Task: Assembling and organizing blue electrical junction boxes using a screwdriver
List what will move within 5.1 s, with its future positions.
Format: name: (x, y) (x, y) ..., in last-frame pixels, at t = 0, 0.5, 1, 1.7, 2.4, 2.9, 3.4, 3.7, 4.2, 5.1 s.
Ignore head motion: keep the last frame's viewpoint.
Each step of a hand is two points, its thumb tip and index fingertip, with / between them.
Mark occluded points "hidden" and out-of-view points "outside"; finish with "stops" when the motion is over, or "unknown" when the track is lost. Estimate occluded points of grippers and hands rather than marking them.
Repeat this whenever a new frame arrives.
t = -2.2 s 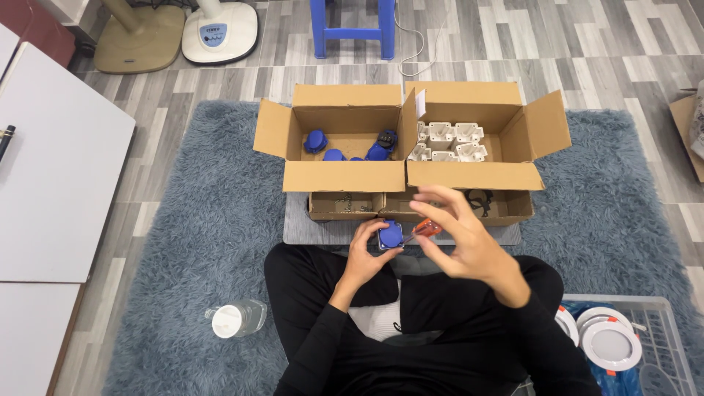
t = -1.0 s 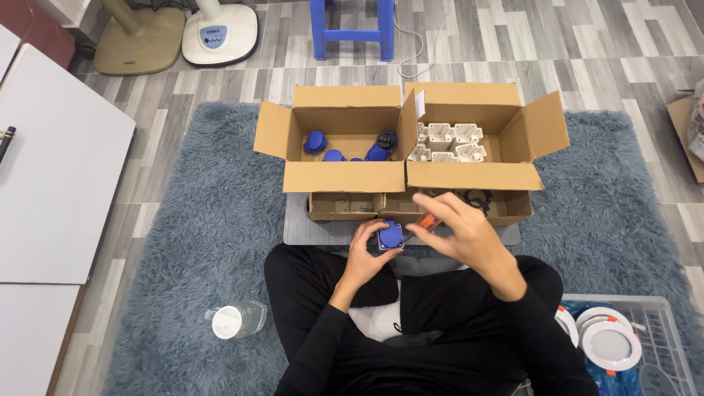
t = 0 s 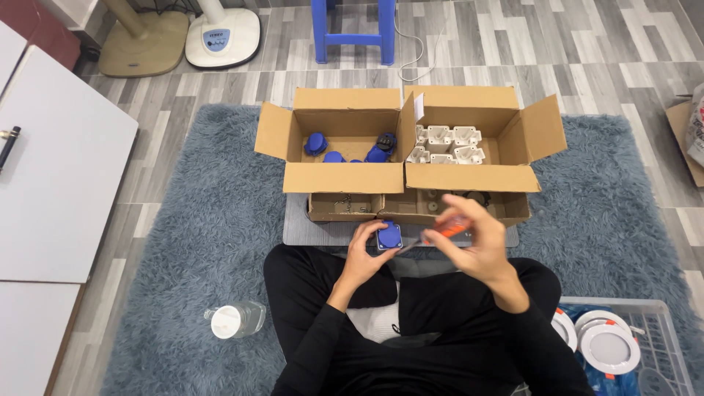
white junction box with blue lid: (388, 236) (390, 241) (390, 287) (443, 330) (402, 297) (410, 295) stops
orange-handled screwdriver: (432, 235) (409, 375) (416, 338) stops
left hand: (399, 251)/(386, 226) (395, 253)/(383, 225) (387, 285)/(390, 262) (429, 345)/(436, 297) (403, 302)/(403, 276) (406, 293)/(410, 271) (411, 307)/(409, 273) (402, 288)/(408, 269) (404, 294)/(407, 267) (405, 300)/(405, 266)
right hand: (425, 234)/(442, 196) (383, 371)/(374, 358) (416, 297)/(404, 288) (452, 336)/(455, 297) (414, 316)/(418, 270) (423, 306)/(424, 275) (424, 289)/(419, 267) (421, 301)/(421, 272) (418, 303)/(422, 269) (418, 308)/(420, 274)

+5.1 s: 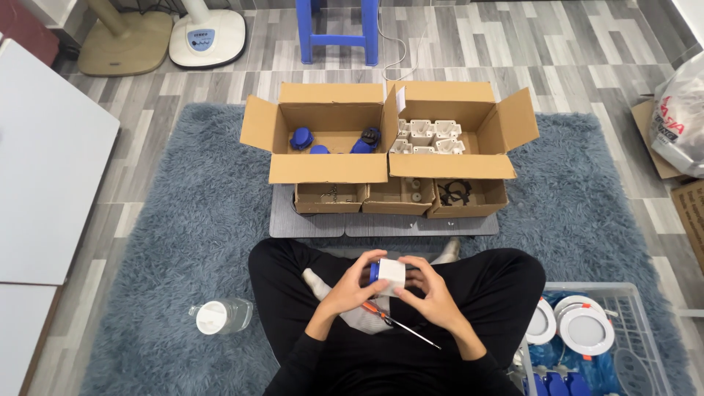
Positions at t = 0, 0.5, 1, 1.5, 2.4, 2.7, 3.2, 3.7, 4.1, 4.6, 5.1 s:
white junction box with blue lid: (388, 276) (391, 280) (428, 308) (658, 346) outside (589, 386) stops
clear pitcher with white lid: (222, 316) (222, 316) (222, 316) (222, 316) (207, 311) (178, 261) (347, 284) (309, 262) (230, 223) (230, 206) (274, 253)
left hand: (385, 287)/(385, 254) (399, 297)/(395, 259) (415, 321)/(408, 292) (216, 307)/(189, 290) (218, 311)/(178, 297) (202, 262)/(136, 249) (376, 290)/(327, 253) (388, 290)/(352, 329) (345, 278)/(277, 298) (319, 281)/(246, 302) (269, 268)/(235, 223)
right hand: (397, 294)/(399, 261) (397, 291)/(401, 263) (436, 316)/(431, 292) (637, 355)/(672, 339) (600, 386)/(611, 375) (653, 330)/(648, 324) (491, 245)/(494, 240) (487, 235)/(493, 232) (486, 226)/(491, 224) (486, 224)/(490, 222) (484, 238)/(490, 235)

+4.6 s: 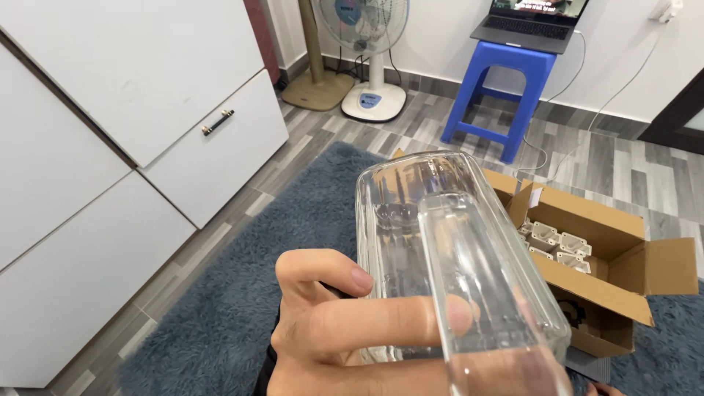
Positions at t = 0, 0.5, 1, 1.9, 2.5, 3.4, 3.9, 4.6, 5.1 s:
clear pitcher with white lid: (456, 275) (480, 330) (334, 242) (299, 293) (309, 297) stops
blue socket cover with black terminals: hidden hidden hidden hidden hidden hidden (460, 222) (458, 318) (463, 327)
left hand: (520, 377)/(499, 373) (486, 344)/(478, 297) (356, 250)/(316, 210) (310, 300)/(287, 275) (472, 233)/(472, 209) (462, 224)/(463, 220) (454, 213)/(453, 211) (446, 312)/(437, 309) (470, 347)/(474, 317)
right hand: (600, 377)/(606, 377) (596, 394)/(605, 394) outside outside (584, 395)/outside (581, 387)/(587, 391) (601, 386)/(601, 382) (569, 320)/(572, 330) (563, 319)/(583, 335)

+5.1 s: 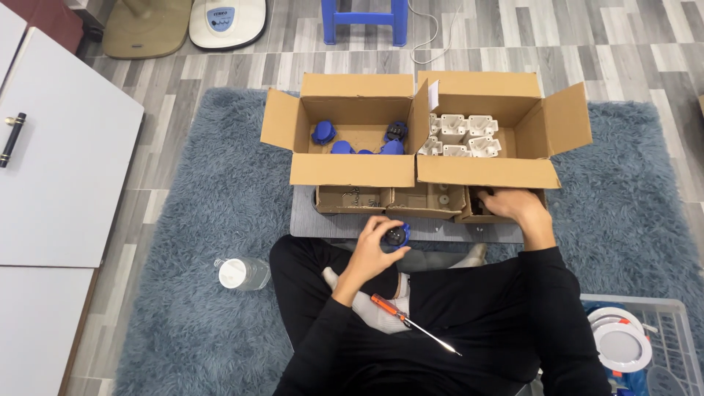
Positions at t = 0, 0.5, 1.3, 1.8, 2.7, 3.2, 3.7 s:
black rubber gasket: hidden hidden (475, 238) (419, 244) (403, 229) stops
left hand: (406, 251)/(402, 224) (411, 244)/(402, 221) (419, 243)/(411, 218) (408, 243)/(410, 235) (394, 232)/(398, 231) stops
right hand: (476, 192)/(496, 197) (494, 193)/(506, 191) (470, 235)/(466, 229) (430, 252)/(426, 250) (415, 237)/(412, 234) stops

